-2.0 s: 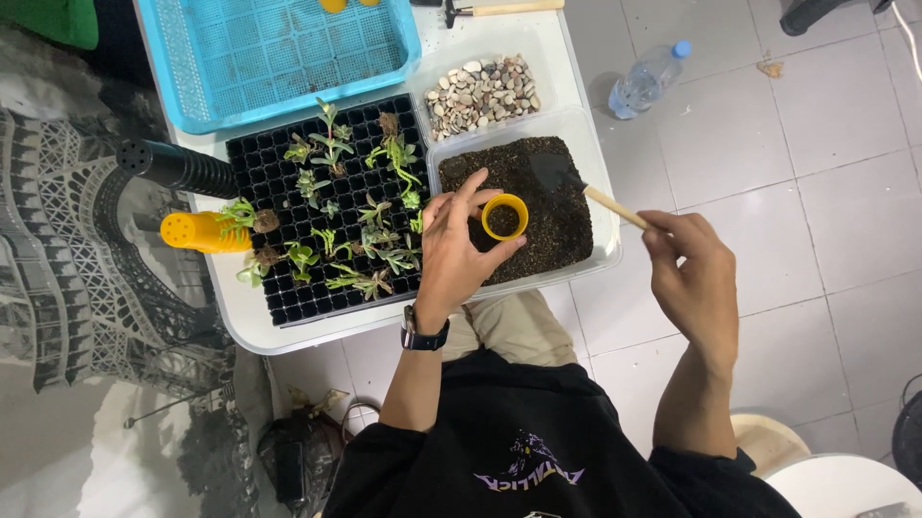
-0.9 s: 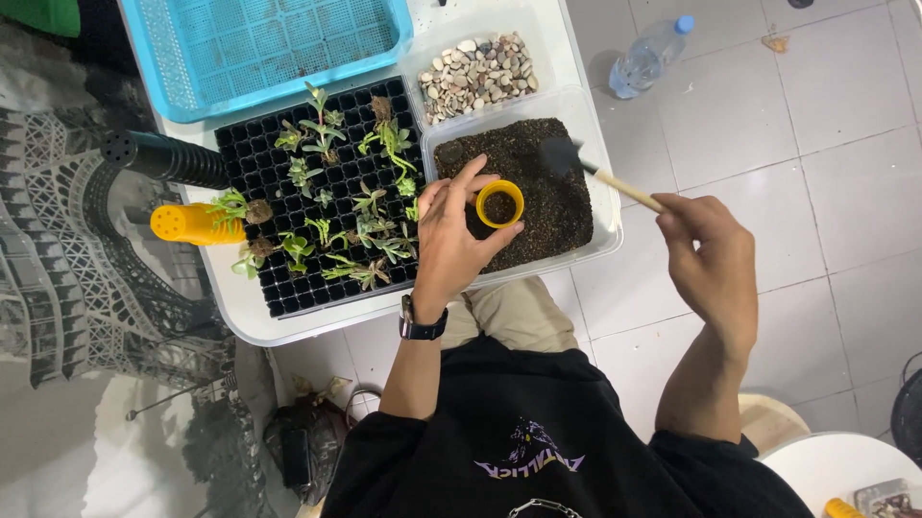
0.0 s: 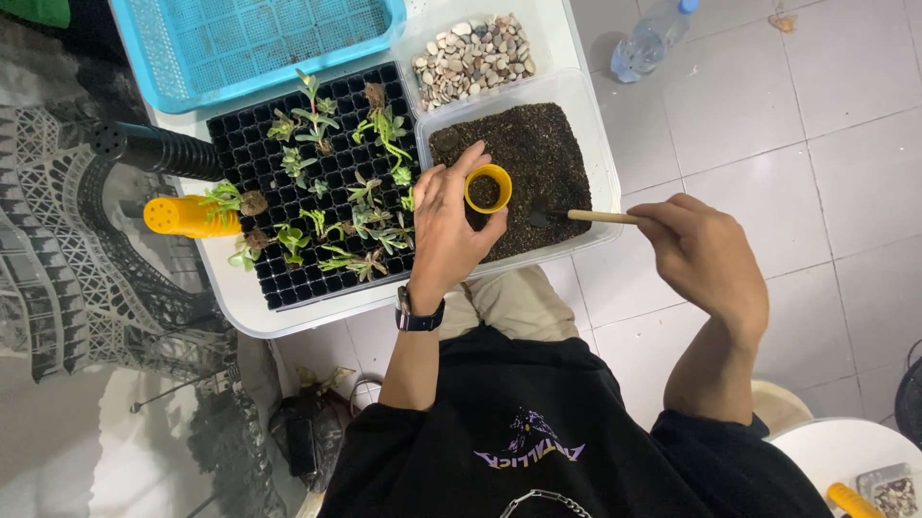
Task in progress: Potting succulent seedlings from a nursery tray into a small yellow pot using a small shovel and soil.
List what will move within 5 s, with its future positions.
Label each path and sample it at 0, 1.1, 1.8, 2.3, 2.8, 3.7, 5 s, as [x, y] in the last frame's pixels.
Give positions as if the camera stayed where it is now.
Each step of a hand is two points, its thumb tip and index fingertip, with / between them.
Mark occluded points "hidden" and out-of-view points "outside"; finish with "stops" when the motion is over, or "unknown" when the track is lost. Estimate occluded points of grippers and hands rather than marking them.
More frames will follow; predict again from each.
small shovel with wooden handle: [588, 216] [576, 188] [576, 199] [577, 191] [584, 181] [542, 168] [542, 168]
left hand: [500, 209]/[478, 144] [510, 214]/[482, 142] [519, 216]/[483, 144] [519, 218]/[483, 147] [519, 219]/[483, 148] [530, 235]/[499, 150] [471, 184]/[494, 158]
right hand: [649, 226]/[633, 213] [637, 217]/[627, 198] [637, 222]/[624, 209] [637, 219]/[625, 206] [639, 214]/[627, 197] [547, 222]/[558, 218] [552, 176]/[543, 168]

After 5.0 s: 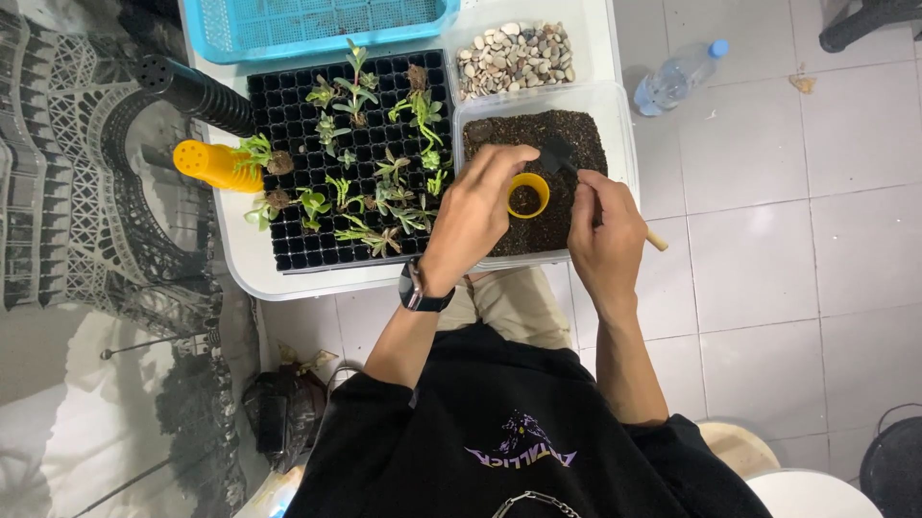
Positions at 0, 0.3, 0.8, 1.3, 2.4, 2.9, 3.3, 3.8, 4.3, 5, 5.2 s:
tall grey-green succulent seedling: [357, 86] [357, 86] [357, 86] [357, 86] [357, 86] [357, 86] [357, 86] [357, 86] [368, 68] [369, 53] [431, 49]
left hand: [507, 177]/[537, 154] [447, 192]/[448, 171] [375, 168]/[369, 158] [381, 163]/[376, 158] [388, 148]/[389, 128] [398, 117]/[427, 99] [409, 122]/[432, 105] [341, 62]/[325, 47] [363, 76]/[348, 79] [350, 45]/[341, 44] [402, 54]/[392, 50]

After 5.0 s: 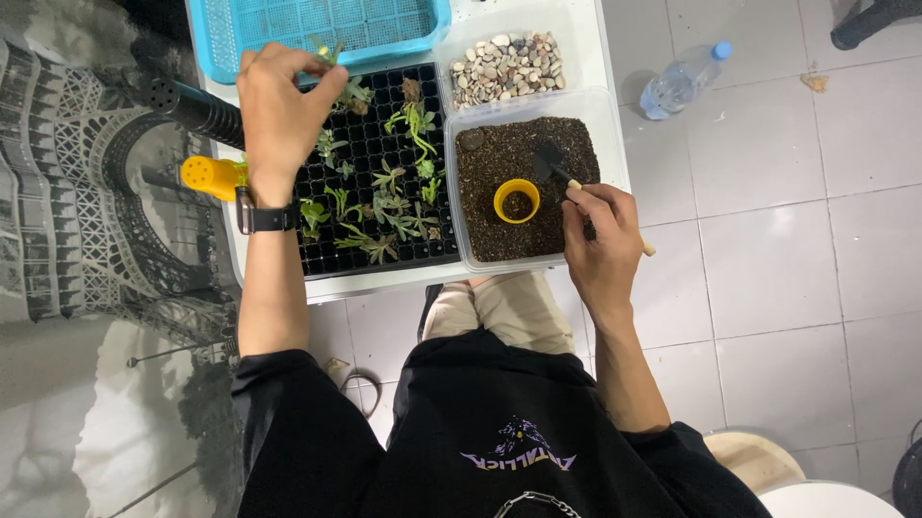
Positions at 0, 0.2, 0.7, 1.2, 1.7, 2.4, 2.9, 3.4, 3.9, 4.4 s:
small shovel with wooden handle: [575, 186] [575, 186] [575, 186] [594, 208] [620, 188] [599, 177] [606, 179] [599, 217] [600, 212] [599, 200]
tall grey-green succulent seedling: [346, 83] [399, 82] [533, 185] [533, 201] [527, 200] [520, 198] [516, 192] [517, 196] stops
left hand: [342, 70]/[333, 69] [390, 77]/[380, 74] [514, 189]/[512, 190] [517, 207]/[515, 200] [515, 205]/[516, 201] [518, 206]/[520, 204] [512, 204]/[516, 202] [508, 205]/[513, 207] stops
right hand: [566, 205]/[569, 192] [565, 206]/[571, 191] [598, 223]/[616, 201] [604, 225]/[610, 215] [651, 206]/[654, 200] [613, 187]/[620, 184] [632, 199]/[640, 195] [630, 235]/[635, 227] [638, 232]/[640, 223] [621, 213]/[626, 211]

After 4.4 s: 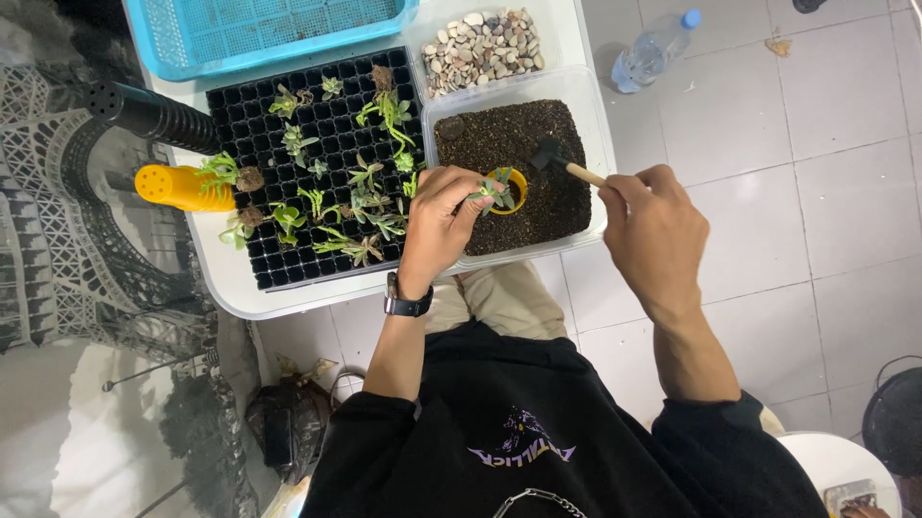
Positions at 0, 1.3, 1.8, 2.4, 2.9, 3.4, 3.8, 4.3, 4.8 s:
small shovel with wooden handle: [583, 174] [604, 172] [582, 174] [582, 192] [603, 186] [576, 177] [595, 195] [607, 206] [559, 235]
right hand: [607, 186]/[612, 184] [640, 199]/[643, 189] [602, 184]/[608, 182] [618, 209]/[619, 200] [637, 204]/[640, 196] [598, 187]/[602, 186] [630, 210]/[633, 202] [648, 224]/[646, 211] [590, 237]/[589, 235]

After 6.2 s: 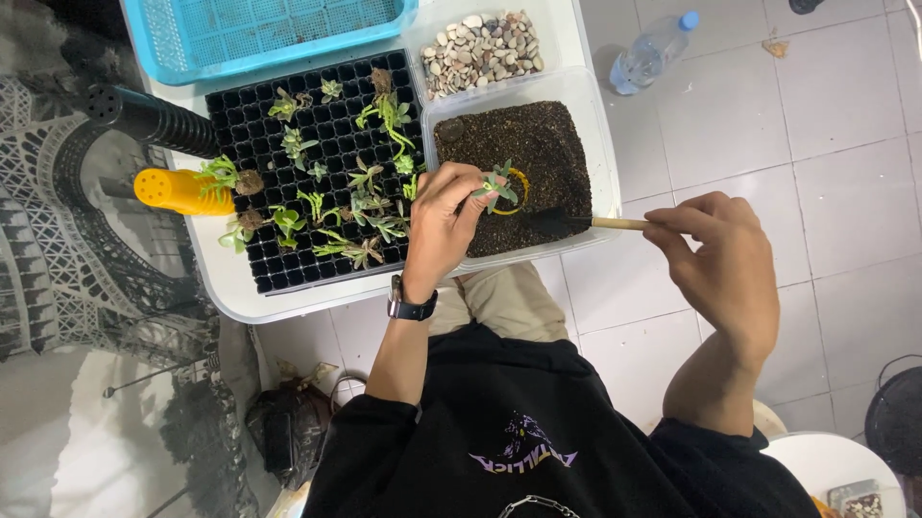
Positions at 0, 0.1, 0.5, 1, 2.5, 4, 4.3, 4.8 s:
small shovel with wooden handle: [605, 223] [606, 221] [566, 232] [570, 235] [602, 223] [602, 218] [598, 176] [607, 198]
right hand: [649, 231]/[652, 216] [643, 229]/[644, 217] [594, 230]/[593, 232] [610, 235]/[609, 233] [645, 230]/[646, 217] [645, 224]/[647, 212] [643, 187]/[648, 173] [641, 198]/[645, 202]

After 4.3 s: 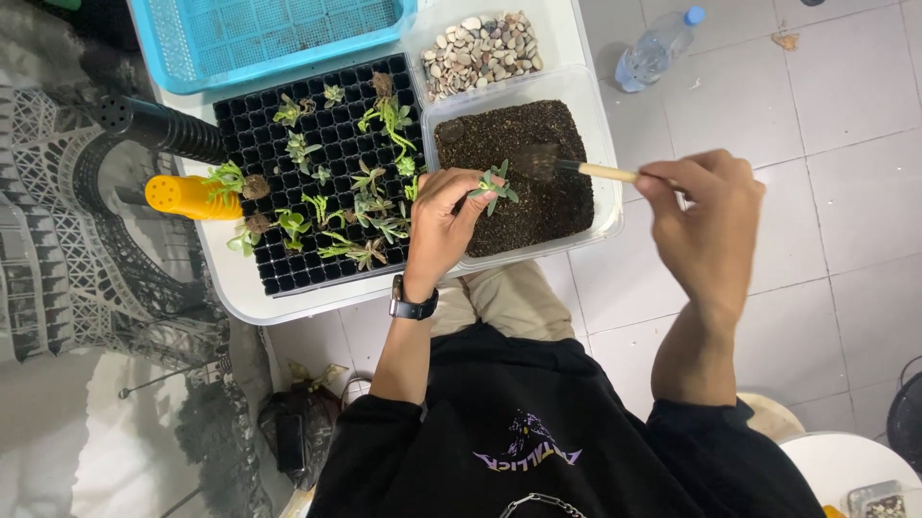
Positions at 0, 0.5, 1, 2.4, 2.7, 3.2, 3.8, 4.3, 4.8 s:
small shovel with wooden handle: [594, 170] [605, 192] [572, 226] [541, 237] [556, 233] [600, 159] [547, 141] [594, 141] [601, 185]
left hand: [497, 195]/[498, 185] [489, 189]/[498, 184] [487, 188]/[496, 183] [491, 188]/[494, 176] [490, 187]/[493, 176] [497, 193]/[493, 181] [498, 196]/[498, 180] [489, 197]/[495, 174] [462, 216]/[472, 139]
right hand: [639, 179]/[643, 164] [638, 191]/[642, 195] [605, 221]/[607, 226] [571, 232]/[575, 236] [591, 234]/[594, 233] [640, 158]/[652, 147] [588, 130]/[584, 119] [642, 141]/[640, 125] [643, 207]/[650, 192]

